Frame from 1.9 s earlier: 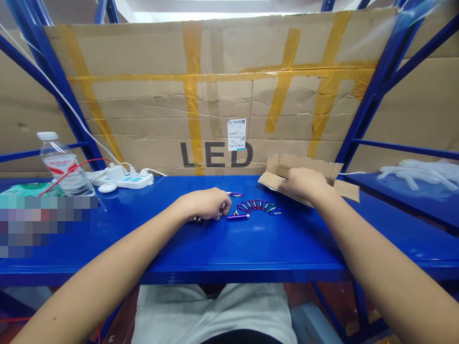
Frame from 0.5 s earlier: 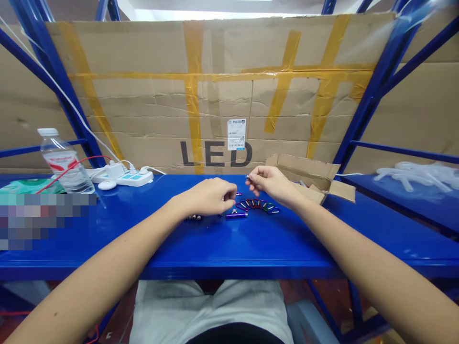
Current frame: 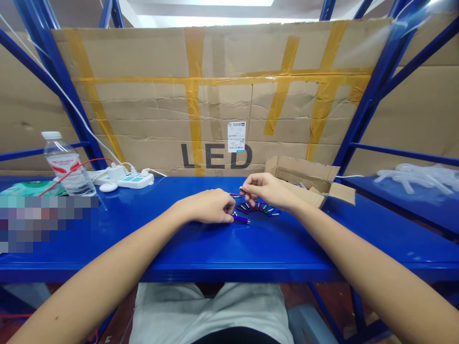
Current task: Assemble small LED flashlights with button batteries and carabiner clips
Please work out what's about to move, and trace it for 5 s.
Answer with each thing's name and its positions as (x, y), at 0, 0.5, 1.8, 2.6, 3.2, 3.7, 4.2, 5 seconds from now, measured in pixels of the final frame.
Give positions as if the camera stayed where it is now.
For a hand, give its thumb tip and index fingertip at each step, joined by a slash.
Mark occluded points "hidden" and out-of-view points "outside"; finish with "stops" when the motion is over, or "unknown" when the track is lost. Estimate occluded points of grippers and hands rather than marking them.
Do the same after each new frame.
purple flashlight body: (240, 220) (237, 189) stops
left hand: (231, 219)/(227, 219) (233, 186)/(233, 181) (238, 197)/(241, 199) (238, 192)/(237, 200) (241, 189)/(241, 193) (237, 193)/(238, 194) stops

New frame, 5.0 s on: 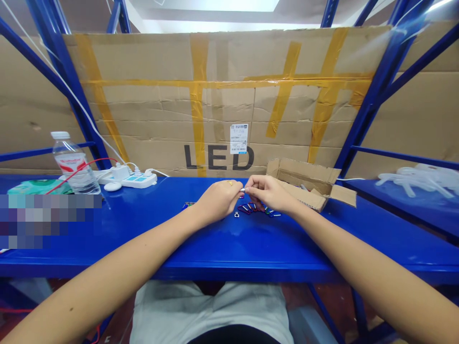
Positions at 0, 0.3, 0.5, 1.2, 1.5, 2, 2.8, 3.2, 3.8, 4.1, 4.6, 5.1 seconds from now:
purple flashlight body: (240, 190) (238, 184) (225, 173) (213, 174) (213, 174) (210, 176) (209, 178) (209, 178) (227, 209) (230, 211) hidden hidden
silver button battery: hidden hidden hidden (238, 181) (238, 181) (238, 181) (237, 178) hidden hidden hidden (247, 226) (247, 226)
left hand: (242, 193)/(239, 197) (238, 186)/(238, 190) (227, 171)/(230, 173) (219, 166)/(219, 169) (219, 166)/(219, 169) (215, 167)/(216, 169) (214, 169)/(215, 170) (215, 169)/(215, 170) (231, 220)/(230, 222) (232, 226)/(231, 222) (229, 199)/(226, 205) (230, 199)/(228, 206)
right hand: (242, 190)/(249, 193) (242, 184)/(243, 183) (239, 201)/(239, 199) (231, 219)/(227, 221) (234, 220)/(232, 221) (251, 189)/(247, 189) (240, 180)/(238, 180) (240, 183)/(236, 183) (247, 195)/(245, 193) (253, 230)/(248, 231) (256, 189)/(249, 191) (263, 225)/(260, 223)

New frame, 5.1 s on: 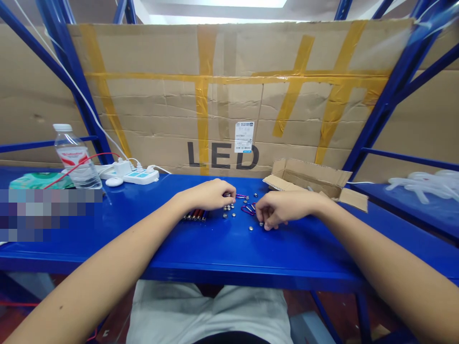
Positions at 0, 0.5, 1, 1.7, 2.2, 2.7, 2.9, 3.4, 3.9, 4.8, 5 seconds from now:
purple flashlight body: hidden hidden (224, 189) hidden hidden hidden hidden hidden hidden (231, 182) (236, 186)
flashlight tail cap: (255, 194) (255, 194) (255, 194) (255, 194) (255, 194) (255, 194) (254, 194) (260, 206) (267, 233) stops
left hand: (234, 199)/(231, 206) (233, 183)/(235, 193) (228, 186)/(235, 195) (229, 212)/(237, 218) (227, 209)/(236, 213) (235, 180)/(233, 185) (236, 179)/(238, 184) (236, 181)/(239, 185) (235, 185)/(237, 188) (235, 183)/(237, 186) (241, 188)/(243, 191)
right hand: (269, 228)/(265, 225) (262, 227)/(261, 229) (257, 222)/(258, 226) (260, 223)/(258, 228) (262, 226)/(259, 229) (264, 190)/(257, 191) (261, 196)/(255, 199) (263, 210)/(262, 208) (257, 204)/(256, 206) (249, 195)/(243, 194) (251, 185)/(249, 186)

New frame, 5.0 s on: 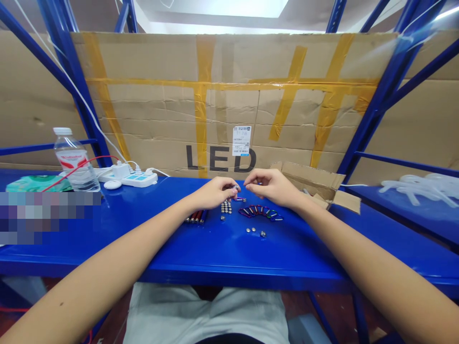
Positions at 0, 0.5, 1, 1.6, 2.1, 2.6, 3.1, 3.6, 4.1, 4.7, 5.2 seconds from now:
silver button battery: (248, 230) (248, 230) (248, 230) (248, 230) (248, 230) (248, 230) (245, 208) (242, 188) hidden hidden hidden
silver button battery: (253, 229) (253, 229) (253, 229) (253, 229) (253, 229) (253, 229) (253, 229) (253, 229) (253, 229) (254, 227) (247, 191)
left hand: (238, 190)/(240, 193) (244, 198)/(245, 196) (242, 193)/(241, 188) (241, 190)/(238, 185) (237, 192)/(240, 189) (234, 186)/(233, 183) (234, 189)/(234, 186) (242, 197)/(241, 192) (236, 192)/(237, 186) (236, 190)/(235, 186) (242, 195)/(238, 191)
right hand: (248, 188)/(246, 188) (245, 194)/(247, 194) (248, 190)/(254, 190) (246, 194)/(236, 190) (243, 195)/(240, 194) (251, 228)/(248, 230) (255, 233)/(251, 232) (245, 190)/(242, 193) (249, 191)/(246, 193) (259, 226)/(256, 231) (250, 193)/(246, 195)

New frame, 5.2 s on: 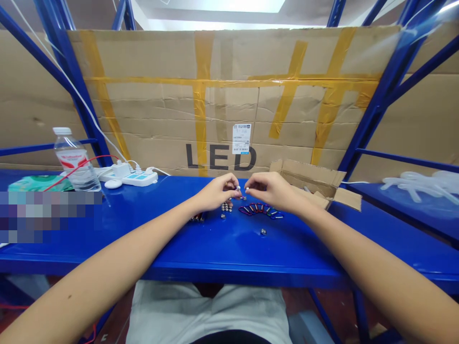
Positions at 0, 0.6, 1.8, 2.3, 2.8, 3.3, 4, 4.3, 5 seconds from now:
flashlight tail cap: (263, 232) (263, 232) (250, 180) (245, 189) stops
left hand: (242, 193)/(238, 189) (242, 192)/(238, 188) (242, 189)/(241, 187) (246, 194)/(242, 192) (242, 188)/(239, 199) (243, 191)/(242, 193) stops
right hand: (250, 191)/(246, 194) (243, 190)/(235, 195) (256, 181)/(245, 182) (248, 188)/(249, 191) (247, 192)/(251, 197) (245, 191)/(252, 196) (249, 193)/(255, 198) (246, 192)/(254, 195) (245, 191)/(251, 194)

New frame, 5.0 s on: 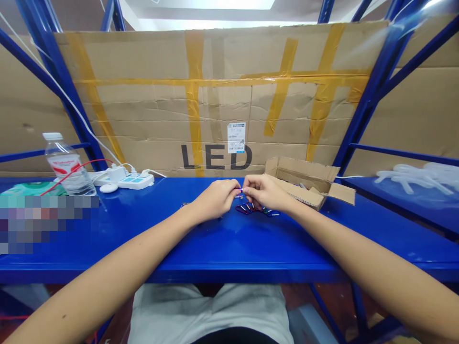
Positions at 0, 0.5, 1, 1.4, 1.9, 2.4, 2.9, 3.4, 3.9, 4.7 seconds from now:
purple flashlight body: (238, 189) (233, 183) (216, 174) (214, 174) (214, 174) (212, 174) (214, 177) (215, 176) (216, 177) (235, 185)
flashlight tail cap: (242, 189) (232, 178) (222, 169) (221, 168) (221, 169) (218, 169) hidden hidden hidden hidden
left hand: (239, 190)/(240, 195) (233, 182)/(235, 187) (219, 166)/(222, 171) (217, 165)/(221, 170) (217, 165)/(220, 170) (215, 165)/(219, 170) (221, 169)/(223, 175) (220, 170)/(223, 174) (222, 173)/(224, 175) (240, 191)/(242, 189)
right hand: (240, 190)/(246, 193) (241, 184)/(243, 189) (244, 196)/(241, 198) (230, 201)/(229, 205) (223, 223)/(221, 230) (293, 175)/(289, 177) (236, 212)/(238, 212) (240, 219)/(242, 222) (238, 220)/(238, 222) (239, 189)/(243, 182)

